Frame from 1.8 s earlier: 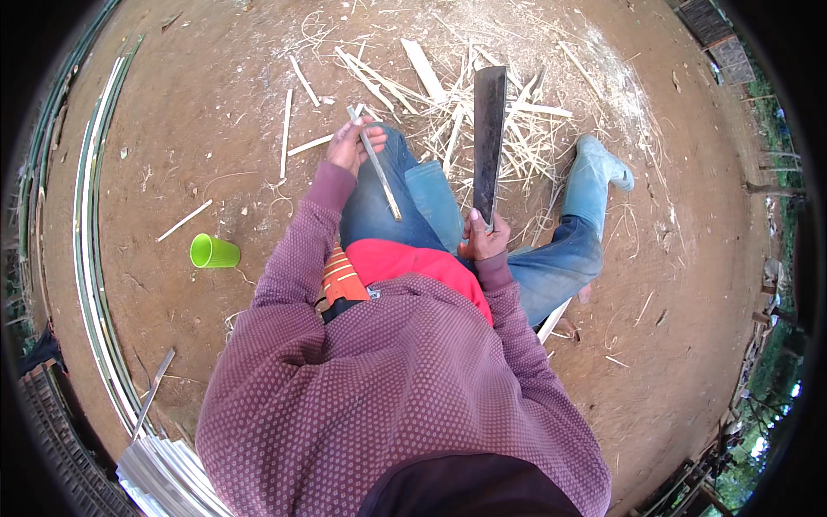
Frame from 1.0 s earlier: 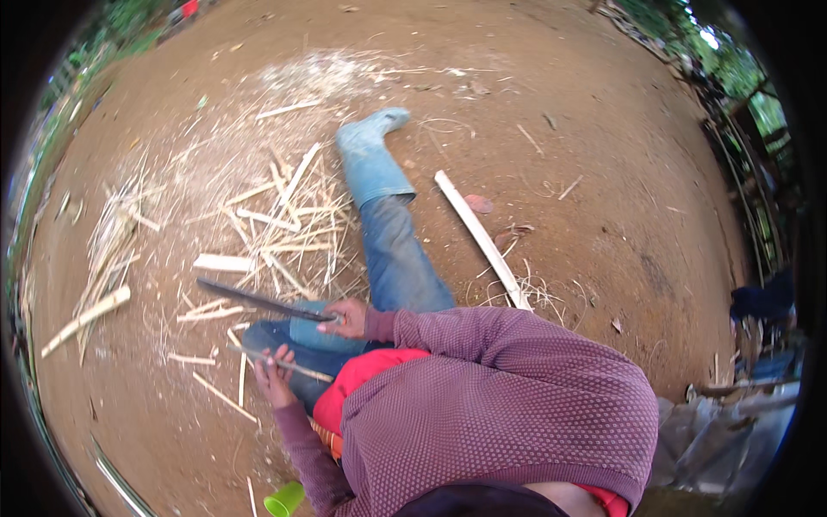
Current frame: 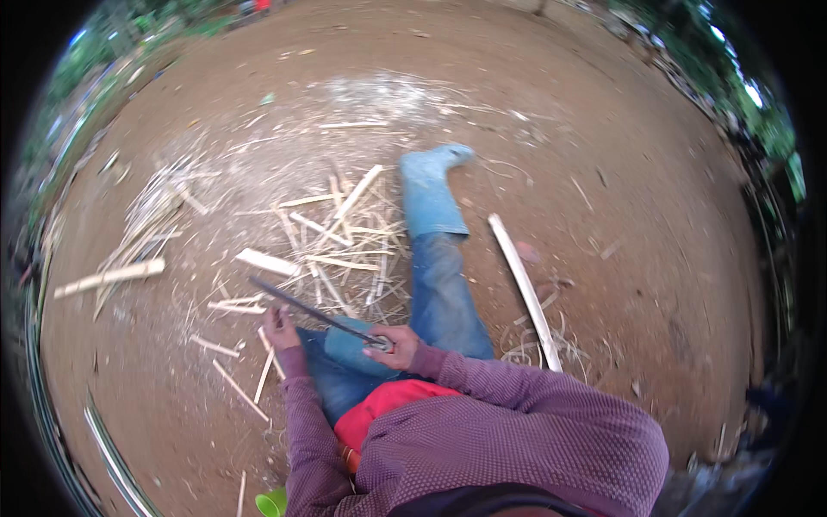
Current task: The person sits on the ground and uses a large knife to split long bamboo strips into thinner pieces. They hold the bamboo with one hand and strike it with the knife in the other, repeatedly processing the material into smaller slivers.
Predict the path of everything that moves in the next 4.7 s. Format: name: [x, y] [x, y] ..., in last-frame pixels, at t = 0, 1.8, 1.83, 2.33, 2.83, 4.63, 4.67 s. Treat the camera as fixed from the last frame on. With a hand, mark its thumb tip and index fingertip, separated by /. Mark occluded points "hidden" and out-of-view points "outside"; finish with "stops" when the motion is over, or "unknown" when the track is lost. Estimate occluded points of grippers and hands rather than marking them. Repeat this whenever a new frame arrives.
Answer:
machete with orange handle: [326, 318] [294, 296] [292, 297] [289, 301] [287, 300] [326, 320] [331, 318]
thin bamboo strip: [279, 318] [307, 316] [307, 316] [307, 318] [307, 320] [286, 314] [286, 314]
left hand: [285, 309]/[278, 305] [315, 313]/[309, 312] [315, 313]/[309, 312] [314, 315]/[309, 313] [312, 314]/[307, 314] [286, 311]/[284, 312] [283, 313]/[282, 314]
right hand: [369, 353]/[369, 336] [342, 325]/[341, 311] [341, 325]/[340, 311] [334, 327]/[334, 313] [333, 325]/[337, 315] [345, 333]/[350, 331] [345, 332]/[351, 335]

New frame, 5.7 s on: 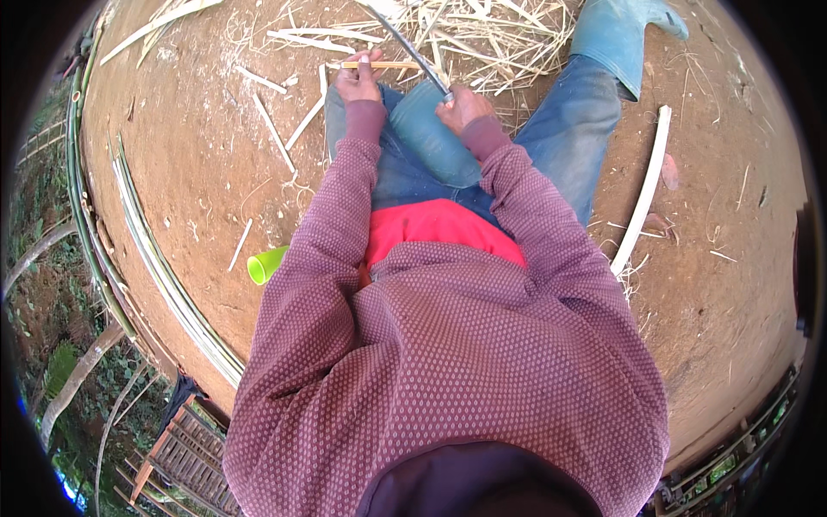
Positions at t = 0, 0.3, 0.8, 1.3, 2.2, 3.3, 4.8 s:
machete with orange handle: [413, 54] [445, 70] [442, 64] [410, 28] [369, 94] [361, 102] [493, 7]
thin bamboo strip: [373, 65] [322, 42] [393, 122] [341, 76] [381, 74] [368, 78] [420, 72]
left hand: [363, 55]/[366, 51] [288, 32]/[288, 26] [401, 146]/[408, 139] [348, 110]/[363, 106] [374, 109]/[382, 117] [360, 125]/[369, 124] [409, 80]/[425, 71]
right hand: [442, 105]/[455, 101] [452, 100]/[459, 108] [455, 99]/[462, 103] [447, 91]/[455, 77] [437, 119]/[439, 96] [436, 116]/[440, 94] [531, 107]/[548, 101]

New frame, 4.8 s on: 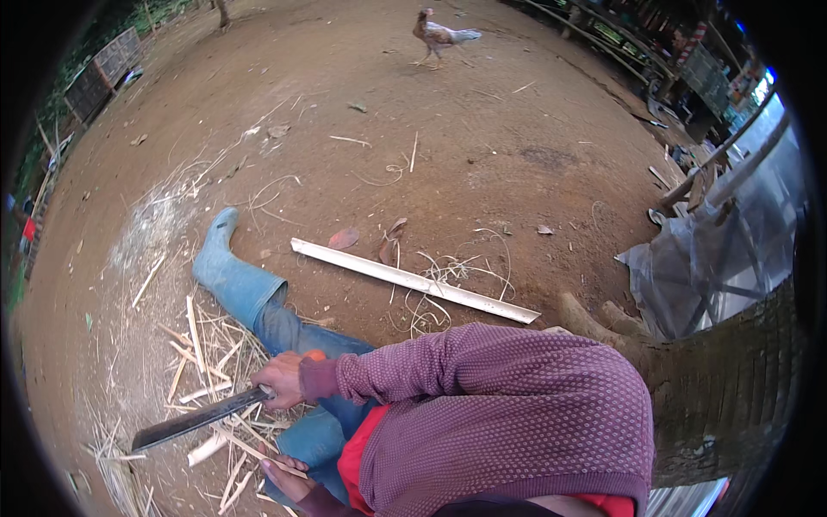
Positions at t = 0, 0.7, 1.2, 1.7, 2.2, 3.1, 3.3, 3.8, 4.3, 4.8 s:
machete with orange handle: [211, 415] [271, 428] [283, 447] [283, 478] [256, 480] [288, 496] [232, 458] [273, 514] outside [235, 490]
thin bamboo strip: [258, 452] [266, 450] [290, 511] [260, 471] [276, 513] [285, 504] [303, 514] outside outside outside
left hand: [261, 462]/[260, 448] [270, 454]/[269, 446] [282, 454]/[285, 452] [283, 479]/[288, 478] outside/[295, 509] [316, 508]/[313, 499] outside/[326, 509] outside/[292, 516] outside outside
right hand: [272, 403]/[269, 389] [309, 408]/[303, 396] [317, 409]/[300, 401] [301, 434]/[291, 427] [269, 437]/[262, 428] [289, 454]/[280, 449] [264, 429]/[256, 422] [290, 472]/[275, 468] [291, 470]/[281, 467] [280, 472]/[274, 461]

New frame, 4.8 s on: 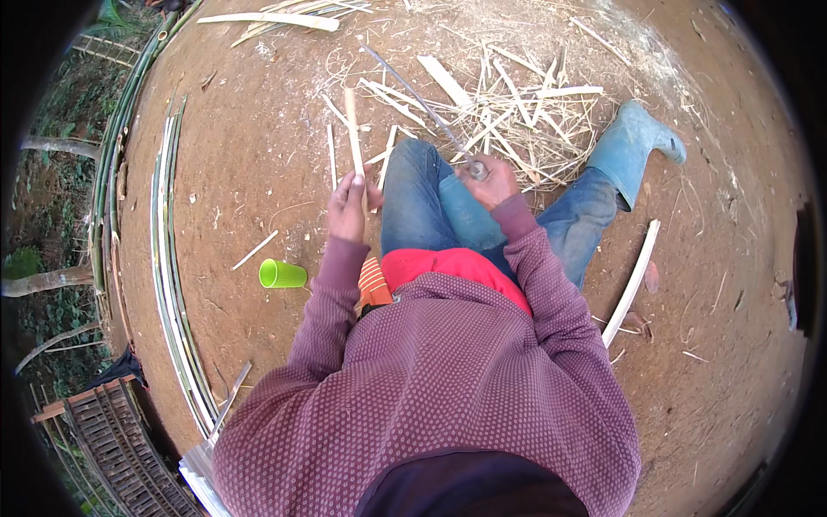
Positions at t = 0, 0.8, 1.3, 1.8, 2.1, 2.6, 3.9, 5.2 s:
machete with orange handle: [429, 112] [428, 115] [429, 138] [386, 190] [390, 178] [373, 190] [380, 198] [401, 187]
thin bamboo strip: [355, 149] [414, 171] [398, 175] [415, 173] [410, 178] [399, 192] [393, 205] [392, 208]
left hand: [360, 178]/[370, 169] [384, 151]/[384, 130] [386, 190]/[393, 199] [400, 193]/[407, 203] [398, 200]/[409, 210] [389, 209]/[402, 213] [382, 227]/[397, 235] [386, 216]/[402, 220]
right hand: [457, 173]/[467, 168] [452, 194]/[458, 186] [466, 192]/[473, 185] [445, 217]/[453, 204] [455, 201]/[462, 192] [442, 217]/[448, 202] [450, 209]/[454, 197] [469, 212]/[474, 199]

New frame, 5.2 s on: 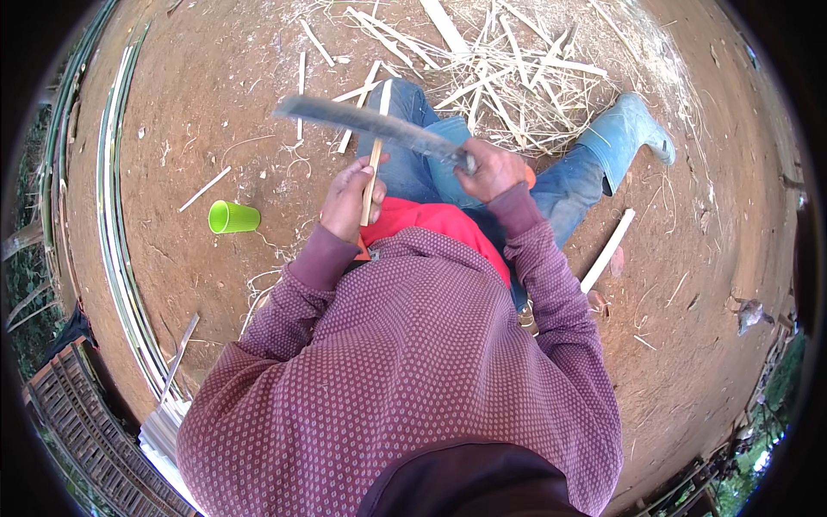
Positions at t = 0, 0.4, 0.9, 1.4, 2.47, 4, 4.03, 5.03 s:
machete with orange handle: [385, 128] [354, 162] [361, 155] [392, 119] [411, 103] [489, 80] [489, 80] [357, 132]
thin bamboo strip: [376, 153] [375, 141] [383, 137] [389, 150] [385, 149] [407, 118] [407, 119] [348, 133]
left hand: [368, 161]/[385, 167] [365, 164]/[384, 161] [369, 169]/[384, 165] [373, 175]/[390, 167] [372, 175]/[394, 165] [369, 100]/[374, 93] [366, 99]/[370, 91] [319, 143]/[316, 140]
right hand: [458, 168]/[466, 155] [432, 192]/[439, 174] [447, 178]/[455, 166] [456, 165]/[463, 153] [459, 156]/[467, 147] [463, 162]/[467, 157] [465, 162]/[468, 157] [396, 167]/[417, 180]

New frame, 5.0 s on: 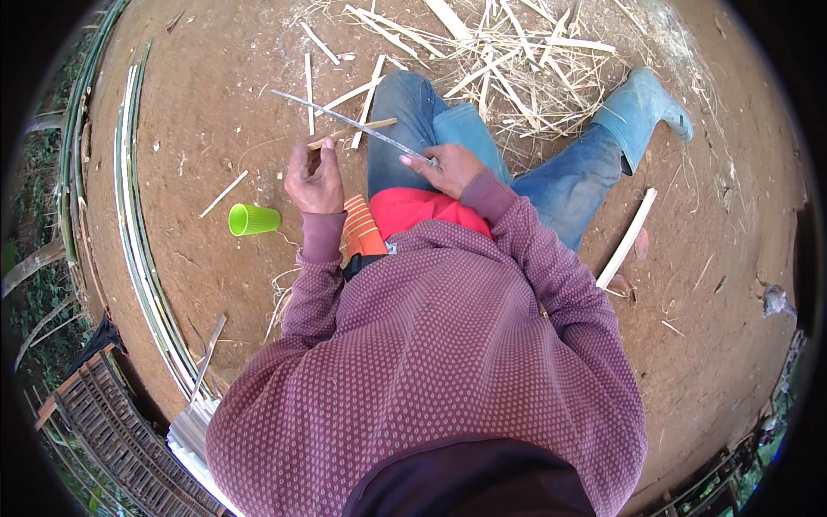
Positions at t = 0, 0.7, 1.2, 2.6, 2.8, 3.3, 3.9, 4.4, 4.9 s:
machete with orange handle: [362, 129] [385, 132] [410, 116] [544, 150] [544, 149] [553, 151] [537, 122] [460, 109] [492, 111]
thin bamboo strip: [351, 132] [345, 125] [262, 87] [347, 59] [347, 54] [345, 87] [326, 104] stops
flat pale bamboo strip: [348, 96] [348, 96] [348, 96] [344, 80] [337, 90] [350, 81] [394, 77] [472, 100] [475, 119]
left hand: [325, 144]/[322, 141] [321, 135]/[321, 138] [225, 127]/[225, 128] [349, 91]/[351, 95] [340, 82]/[360, 84] [344, 101]/[334, 95] [389, 85]/[398, 73] [467, 128]/[465, 136] [470, 146]/[477, 119]
right hand: [403, 160]/[428, 172] [419, 161]/[445, 167] [436, 140]/[462, 164] [561, 190]/[557, 217] [560, 192]/[558, 217] [554, 203]/[557, 217] [555, 196]/[558, 206] [511, 164]/[540, 156] [538, 161]/[559, 159]

